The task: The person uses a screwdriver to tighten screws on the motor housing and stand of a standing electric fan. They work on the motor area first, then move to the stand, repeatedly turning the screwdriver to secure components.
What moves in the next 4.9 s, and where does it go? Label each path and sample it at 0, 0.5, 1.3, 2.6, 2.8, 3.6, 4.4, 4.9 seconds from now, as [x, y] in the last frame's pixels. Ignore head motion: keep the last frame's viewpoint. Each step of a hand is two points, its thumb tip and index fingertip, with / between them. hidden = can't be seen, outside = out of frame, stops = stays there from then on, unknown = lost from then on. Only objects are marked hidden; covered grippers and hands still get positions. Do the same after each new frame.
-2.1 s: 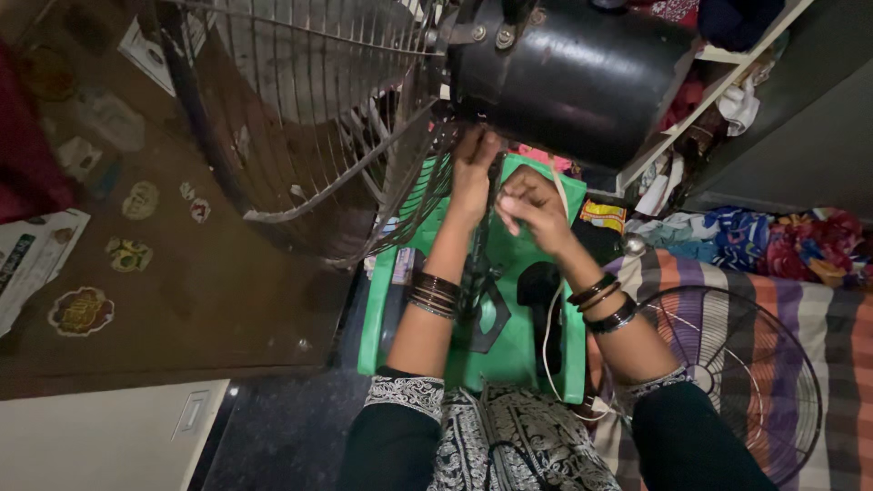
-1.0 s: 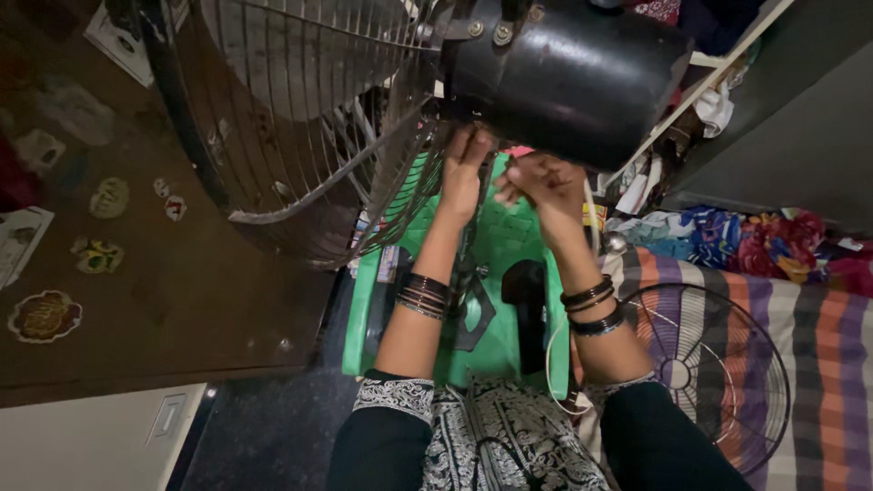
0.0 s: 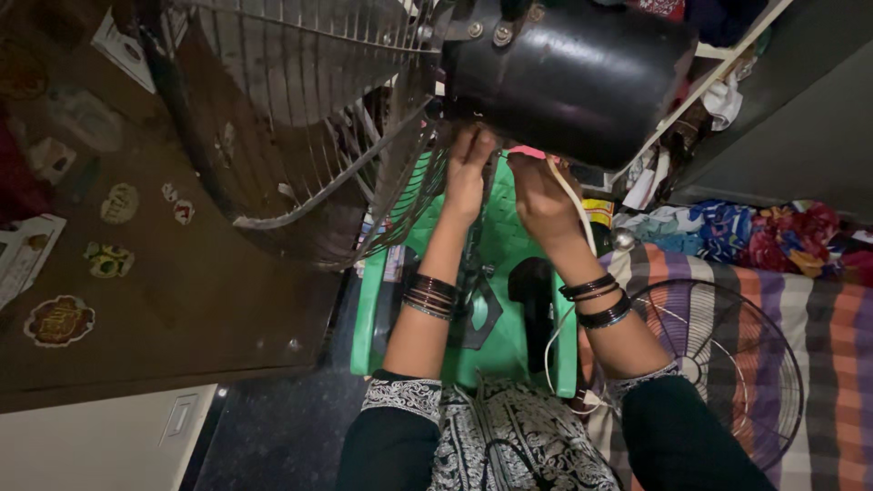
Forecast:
left hand: [487, 138]/[491, 129] [493, 134]/[500, 124] [524, 145]/[541, 144] [539, 151]/[547, 143] [546, 153]/[554, 146] [539, 150]/[549, 138] [530, 147]/[536, 127] [524, 142]/[531, 125]
right hand: [518, 168]/[512, 156] [515, 179]/[511, 159] [535, 174]/[525, 188] [552, 183]/[558, 178] [558, 178]/[565, 179] [554, 166]/[545, 194] [543, 162]/[533, 188] [543, 160]/[531, 188]

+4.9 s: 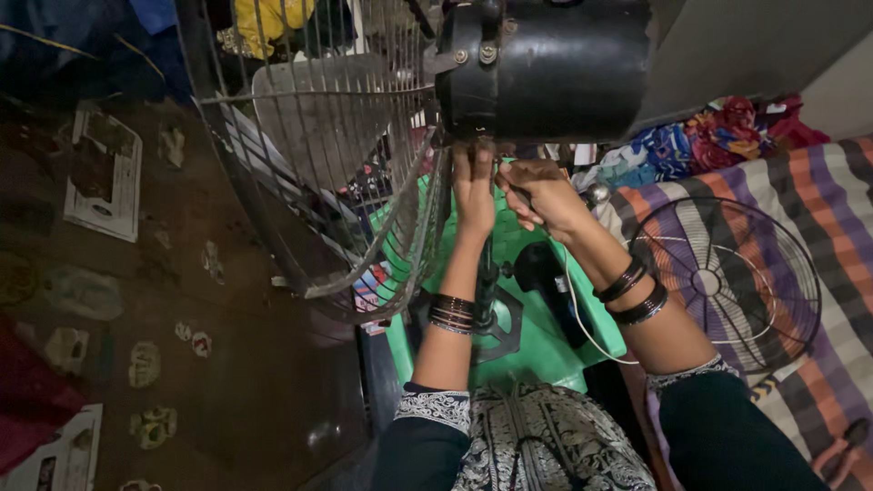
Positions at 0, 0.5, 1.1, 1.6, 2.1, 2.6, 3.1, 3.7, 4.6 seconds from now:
flat metal screwdriver tool: [518, 195] [521, 192] [516, 213] [546, 228] [564, 252] [608, 293] hidden hidden hidden
left hand: [481, 151]/[480, 133] [476, 160]/[472, 139] [473, 172]/[481, 154] [482, 198]/[478, 183] [496, 240]/[483, 226] [565, 286]/[563, 263] [763, 396]/[789, 384] outside outside
right hand: [507, 163]/[506, 192] [508, 160]/[508, 188] [510, 183]/[504, 207] [548, 208]/[545, 210] [545, 247]/[548, 240] [593, 291]/[589, 281] [793, 417]/[782, 404] outside [870, 420]/[866, 420]

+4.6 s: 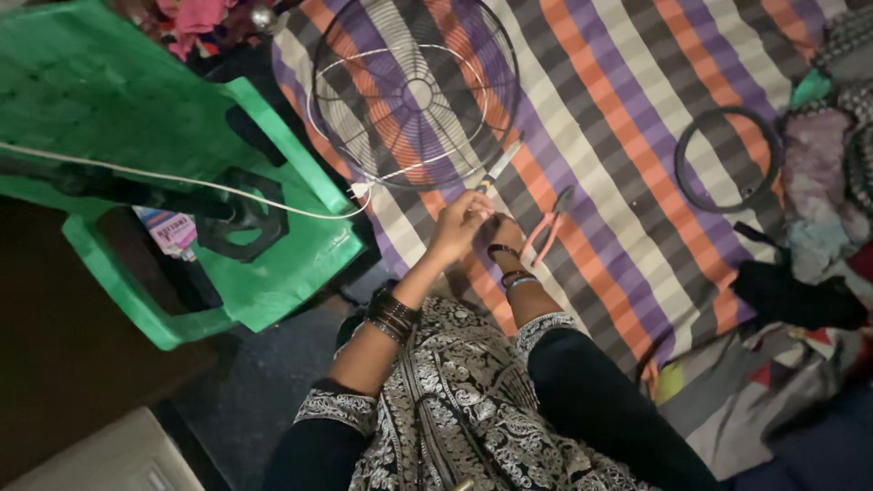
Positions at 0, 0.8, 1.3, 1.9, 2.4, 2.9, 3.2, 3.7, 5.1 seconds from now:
flat metal screwdriver tool: hidden [415, 187] [238, 219] [120, 221] [83, 225] [50, 239] [48, 240] [125, 235] [172, 252]
small metal screw: hidden hidden [215, 231] [97, 231] [66, 226] [59, 230] [59, 232] [114, 242] hidden
left hand: [485, 212]/[488, 207] [385, 183]/[391, 173] [206, 227]/[214, 225] [91, 225]/[109, 232] [64, 222]/[82, 223] [79, 222]/[100, 219] [79, 224]/[99, 220] [115, 248]/[119, 236] [115, 209]/[113, 209]
right hand: [489, 211]/[493, 209] [395, 194]/[393, 187] [216, 231]/[218, 225] [97, 238]/[102, 230] [59, 235]/[51, 223] [27, 241]/[17, 232] [27, 241]/[18, 233] [102, 247]/[103, 241] [146, 261]/[145, 255]

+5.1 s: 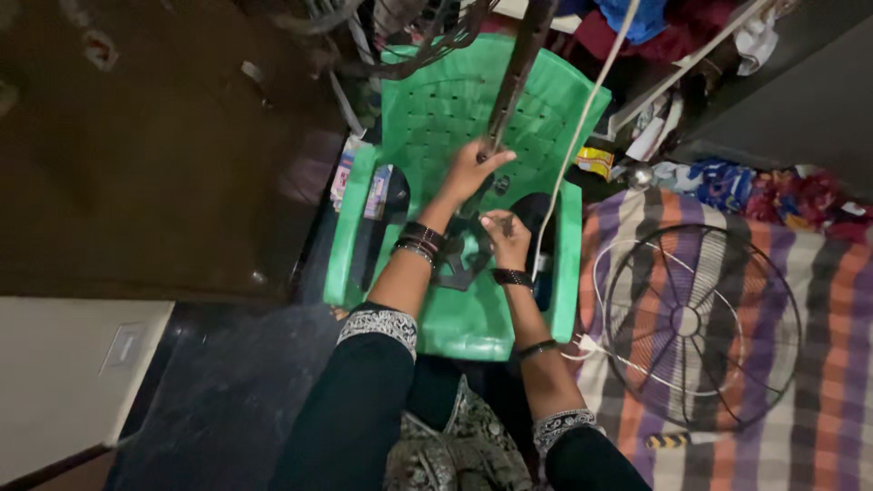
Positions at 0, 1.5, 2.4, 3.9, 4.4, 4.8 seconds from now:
flat metal screwdriver tool: [507, 226] [510, 228] [507, 229] [497, 237] [494, 237] [489, 233]
left hand: [510, 158]/[497, 156] [509, 202]/[511, 194] [508, 190]/[510, 186] stops
right hand: [482, 213]/[485, 208] [498, 220]/[503, 216] [504, 215]/[505, 211] [494, 223]/[499, 228] stops

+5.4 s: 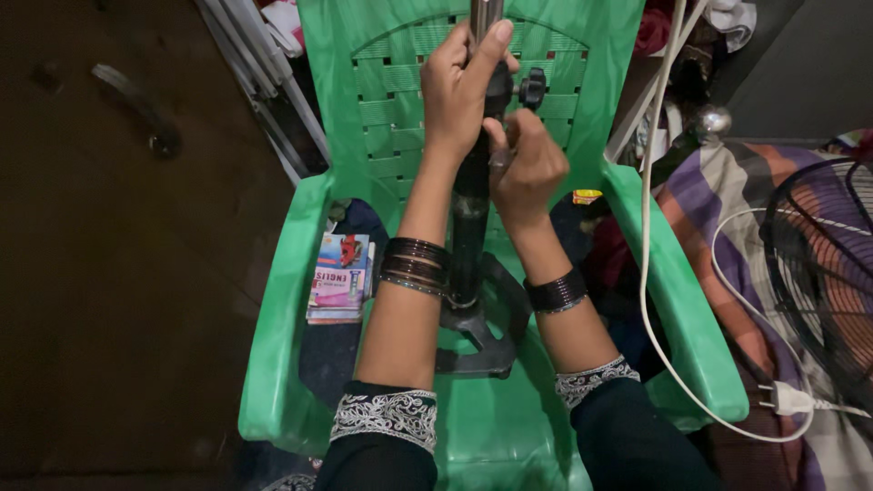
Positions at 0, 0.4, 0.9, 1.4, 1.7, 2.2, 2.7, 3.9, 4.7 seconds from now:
flat metal screwdriver tool: [501, 157] [510, 156] [491, 153] [510, 151] [508, 153] [490, 155] [502, 167] hidden [530, 169]
left hand: [500, 33]/[504, 44] [496, 33]/[498, 50] [494, 32]/[497, 49] [491, 30]/[496, 46] [491, 30]/[496, 47] [491, 34]/[497, 46] [493, 35]/[499, 36] outside/[497, 28] [507, 2]/[498, 33]
right hand: [488, 120]/[511, 119] [492, 126]/[504, 118] [491, 111]/[506, 122] [487, 123]/[504, 113] [492, 124]/[500, 116] [486, 118]/[498, 119] [490, 122]/[498, 119] [487, 113]/[506, 126] [517, 172]/[536, 170]

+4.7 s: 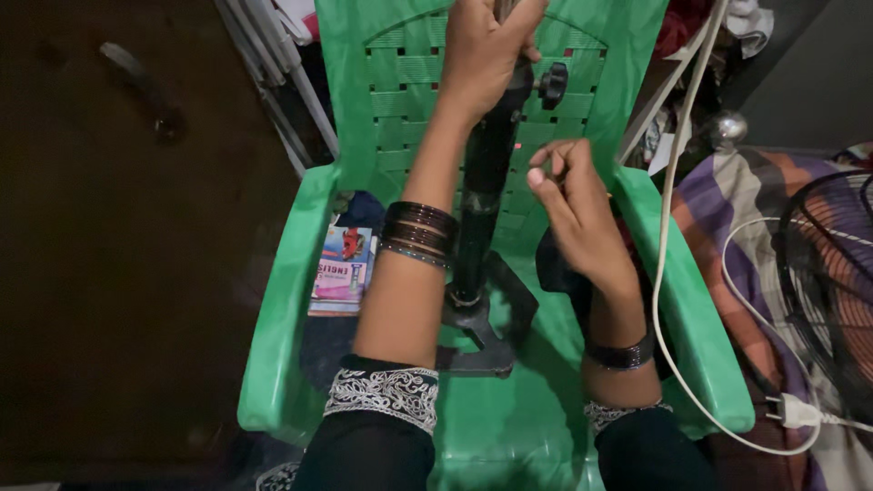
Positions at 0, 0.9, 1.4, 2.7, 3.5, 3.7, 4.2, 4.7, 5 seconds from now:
flat metal screwdriver tool: [550, 169] [537, 123] [535, 122] [518, 184] [541, 119] [538, 116] [518, 147] [500, 172] [517, 143]
right hand: [536, 171]/[555, 171] [551, 138]/[546, 124] [549, 134]/[544, 120] [530, 145]/[512, 142] [554, 124]/[550, 116] [555, 126]/[549, 112] [542, 128]/[541, 118] [512, 126]/[515, 132] [528, 119]/[518, 118]

